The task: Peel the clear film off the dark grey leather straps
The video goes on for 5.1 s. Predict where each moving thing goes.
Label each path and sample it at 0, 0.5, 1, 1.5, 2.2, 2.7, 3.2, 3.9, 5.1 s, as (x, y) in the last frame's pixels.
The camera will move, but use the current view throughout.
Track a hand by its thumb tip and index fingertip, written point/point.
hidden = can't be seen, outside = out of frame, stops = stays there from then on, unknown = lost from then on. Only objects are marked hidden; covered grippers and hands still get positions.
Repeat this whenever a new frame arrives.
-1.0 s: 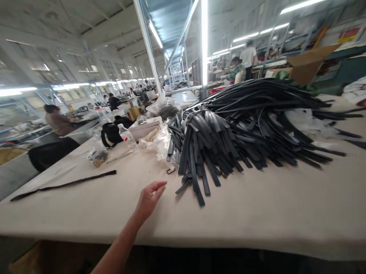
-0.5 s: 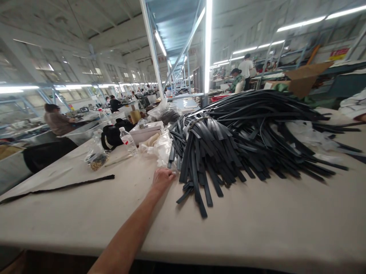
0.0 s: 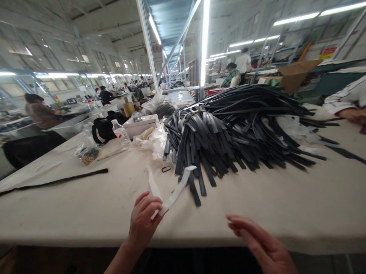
clear plastic film sleeve: (170, 200) (164, 226) (166, 220) (169, 230) (170, 241) (115, 221) outside (132, 236) (128, 241)
dark grey leather strap: (194, 190) (194, 190) (194, 190) (194, 190) (194, 190) (194, 190) (192, 195) (183, 219) (179, 222)
left hand: (163, 207)/(162, 213) (161, 227)/(160, 234) (165, 221)/(157, 224) (160, 227)/(161, 222) (178, 265)/(184, 269) (90, 219)/(95, 234) (48, 252)/(51, 248) (129, 229)/(132, 233) (133, 236)/(136, 237)
right hand: (244, 233)/(233, 223) (179, 214)/(177, 198) (180, 234)/(176, 206) (162, 211)/(155, 221) (161, 209)/(155, 216) (181, 191)/(174, 190) (191, 184)/(183, 186) (147, 239)/(152, 247) (143, 241)/(143, 249)

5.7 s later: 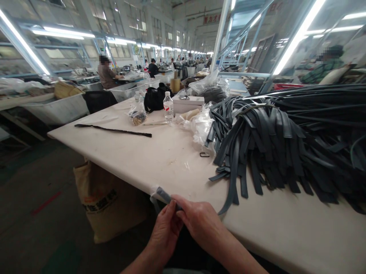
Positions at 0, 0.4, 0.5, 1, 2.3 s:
clear plastic film sleeve: (158, 194) (146, 191) (144, 192) (144, 197) (159, 209)
dark grey leather strap: (226, 205) (173, 206) (176, 210) (175, 215) (171, 234)
left hand: (173, 199)/(175, 201) (168, 202)/(170, 201) (163, 200)/(165, 200) (157, 203)/(159, 202) (163, 214)/(167, 211)
right hand: (185, 213)/(175, 197) (188, 213)/(176, 199) (190, 216)/(178, 196) (189, 218)/(177, 198) (166, 225)/(161, 226)

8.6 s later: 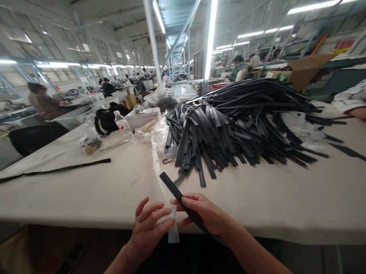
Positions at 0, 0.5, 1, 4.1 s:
clear plastic film sleeve: (166, 199) (167, 204) (173, 191) (107, 267)
dark grey leather strap: (186, 206) (194, 197) (201, 197) (139, 269)
left hand: (164, 218)/(173, 223) (162, 206)/(168, 198) (187, 201)/(187, 205) (118, 264)/(117, 262)
right hand: (181, 198)/(172, 203) (184, 188)/(179, 189) (195, 188)/(187, 186) (162, 265)/(147, 254)

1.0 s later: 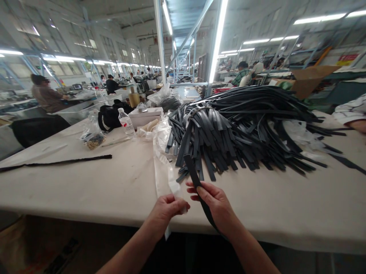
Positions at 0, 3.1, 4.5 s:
clear plastic film sleeve: (174, 190) (105, 261) (114, 243)
dark grey leather strap: (202, 198) (136, 265) (132, 273)
left hand: (188, 201)/(187, 205) (116, 260)/(114, 258) (119, 248)/(121, 242)
right hand: (196, 188)/(189, 187) (160, 262)/(145, 251) outside

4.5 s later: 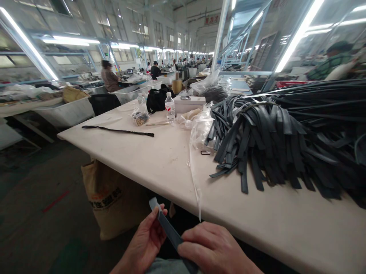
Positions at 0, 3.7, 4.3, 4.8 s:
clear plastic film sleeve: (194, 175) (204, 188) (202, 196) (199, 199)
left hand: (159, 211)/(161, 207) (220, 231)/(218, 238) (208, 213)/(211, 217) (204, 210)/(202, 215)

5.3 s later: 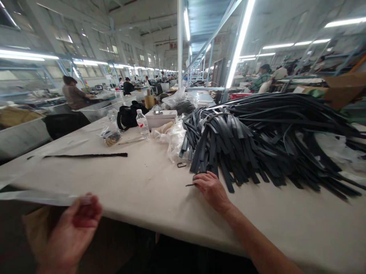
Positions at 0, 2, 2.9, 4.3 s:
clear plastic film sleeve: (40, 198) (103, 196) (109, 198) (137, 247)
dark grey leather strap: (196, 183) (160, 240) (157, 245) (158, 260)
left hand: (79, 205)/(78, 200) (146, 225)/(149, 223) (136, 232)/(137, 231) (139, 251)/(137, 251)

